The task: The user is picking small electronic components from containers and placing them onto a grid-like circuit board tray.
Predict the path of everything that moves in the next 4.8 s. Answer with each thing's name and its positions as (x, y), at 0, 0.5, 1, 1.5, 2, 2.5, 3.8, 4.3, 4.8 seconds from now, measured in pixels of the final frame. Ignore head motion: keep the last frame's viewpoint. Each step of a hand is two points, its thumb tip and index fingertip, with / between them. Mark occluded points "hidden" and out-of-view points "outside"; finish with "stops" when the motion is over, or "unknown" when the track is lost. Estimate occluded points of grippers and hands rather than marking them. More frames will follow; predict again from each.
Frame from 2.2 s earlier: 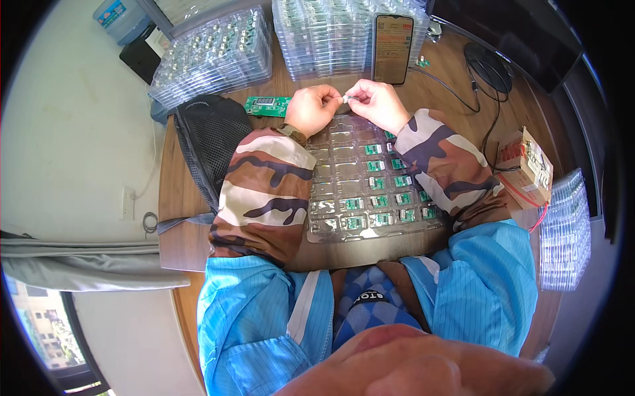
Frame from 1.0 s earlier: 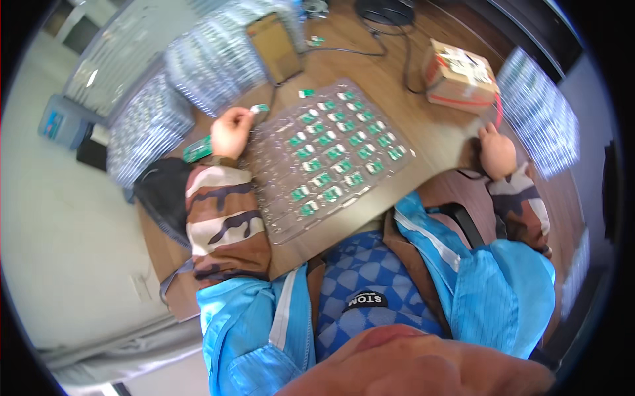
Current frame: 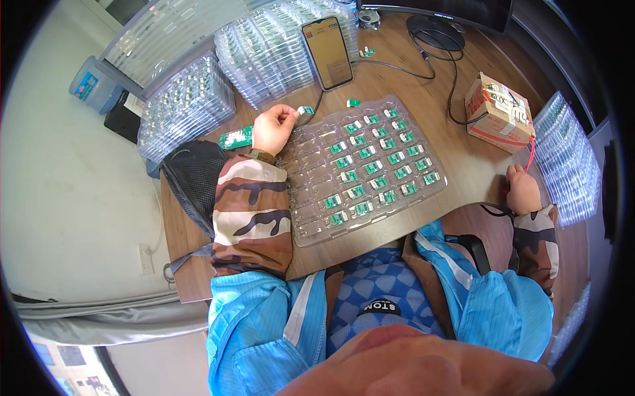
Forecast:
small green circuit board with white socket: (353, 103) (353, 103) (353, 103) (353, 103) (353, 103) (353, 103) hidden (570, 109) (563, 120)
small green circuit board with white socket: (306, 110) (306, 110) (308, 111) (309, 113) (309, 115) (307, 111) (298, 116) (289, 117) (290, 119)
test cable with white plug: (300, 111) (300, 111) (302, 112) (303, 113) (303, 115) (302, 111) (293, 116) (284, 117) (284, 119)
right hand: (515, 190)/(513, 179) (516, 189)/(512, 180) (513, 190)/(512, 179) (359, 78)/(360, 61) (337, 69)/(341, 53) (370, 82)/(371, 75) (345, 102)/(345, 92) (570, 109)/(573, 105) (564, 121)/(567, 120)

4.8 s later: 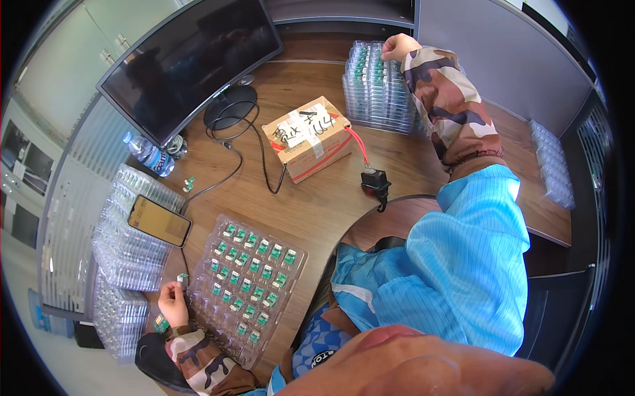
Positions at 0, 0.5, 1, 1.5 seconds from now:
right hand: (383, 57)/(386, 53) (384, 59)/(387, 54) (361, 43)/(359, 37) (215, 227)/(211, 221)

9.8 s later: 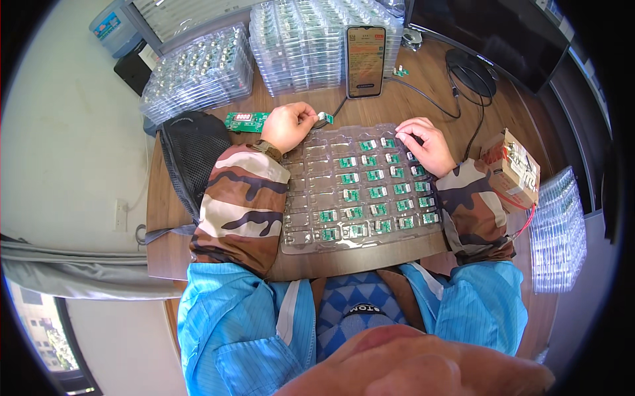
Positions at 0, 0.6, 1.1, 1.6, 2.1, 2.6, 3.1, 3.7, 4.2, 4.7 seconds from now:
small green circuit board with white socket: (326, 118) (327, 117) (328, 117) (327, 115) (331, 110) (355, 116) (379, 122) stops
small green circuit board with white socket: (326, 216) (326, 216) (326, 216) (326, 216) (326, 216) (326, 216) (328, 217) (336, 219) (347, 128) (344, 111)
right hand: (402, 137)/(402, 135) (449, 153)/(450, 144) (506, 246)/(506, 236) (455, 174)/(454, 160) (334, 99)/(334, 103) (365, 136)/(362, 131) (342, 219)/(337, 212) (348, 224)/(349, 215) (345, 118)/(341, 123) (342, 99)/(334, 110)

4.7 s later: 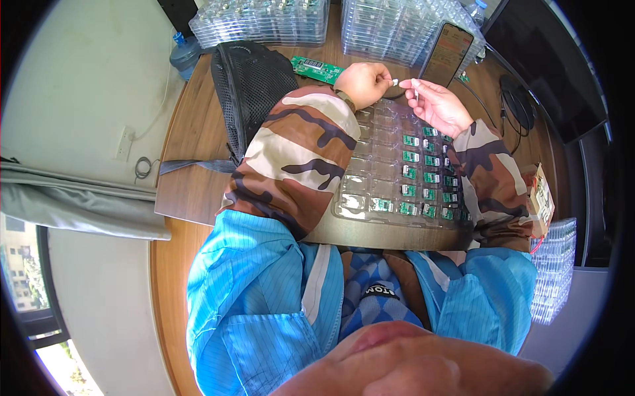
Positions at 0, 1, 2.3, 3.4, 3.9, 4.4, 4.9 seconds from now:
small green circuit board with white socket: (416, 93) (400, 82) (399, 79) (392, 83) stops
test cable with white plug: (395, 82) (395, 81) (394, 79) (384, 81) stops
left hand: (390, 83)/(386, 79) (392, 81)/(386, 79) (389, 80)/(385, 77) (382, 82)/(376, 79) stops
right hand: (416, 82)/(404, 88) (401, 80)/(394, 77) (397, 81)/(395, 77) (497, 256)/(504, 246) (505, 257)/(506, 256) (501, 260)/(505, 252) (500, 259)/(505, 248)

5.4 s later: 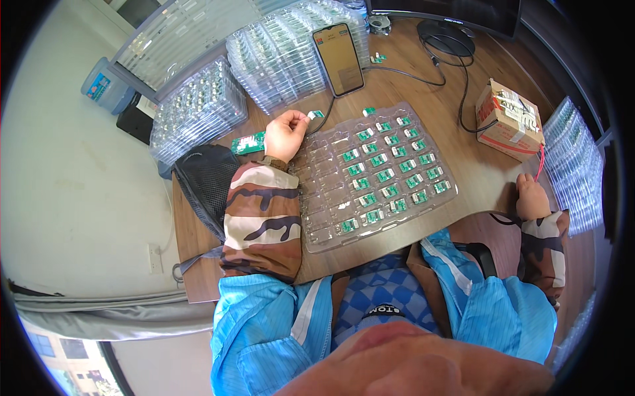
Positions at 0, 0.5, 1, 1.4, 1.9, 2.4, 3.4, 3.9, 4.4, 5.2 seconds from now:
small green circuit board with white socket: (369, 111) (369, 111) (369, 111) (369, 111) (369, 111) (369, 111) (486, 157) (584, 114) (574, 123) hidden
small green circuit board with white socket: (316, 115) (315, 115) (318, 117) (317, 118) (320, 120) (319, 116) (306, 117) (301, 120) (301, 123) (311, 118)
test cable with white plug: (310, 116) (309, 116) (311, 119) (312, 119) (314, 122) (313, 118) (301, 118) (297, 120) (297, 122) (305, 119)
left hand: (306, 120)/(304, 119) (306, 120)/(304, 120) (309, 122)/(307, 123) (308, 123)/(306, 123) (309, 125)/(307, 126) (309, 121)/(306, 120) (297, 120)/(295, 121) (293, 121)/(292, 124) (292, 123)/(291, 126) (302, 122)/(299, 122)
right hand: (524, 194)/(522, 187) (522, 194)/(522, 186) (395, 97)/(397, 78) (352, 80)/(358, 61) (352, 77)/(358, 59) (376, 110)/(373, 106) (478, 169)/(473, 156) (585, 114)/(588, 114) (573, 125)/(575, 121) (470, 48)/(466, 45)

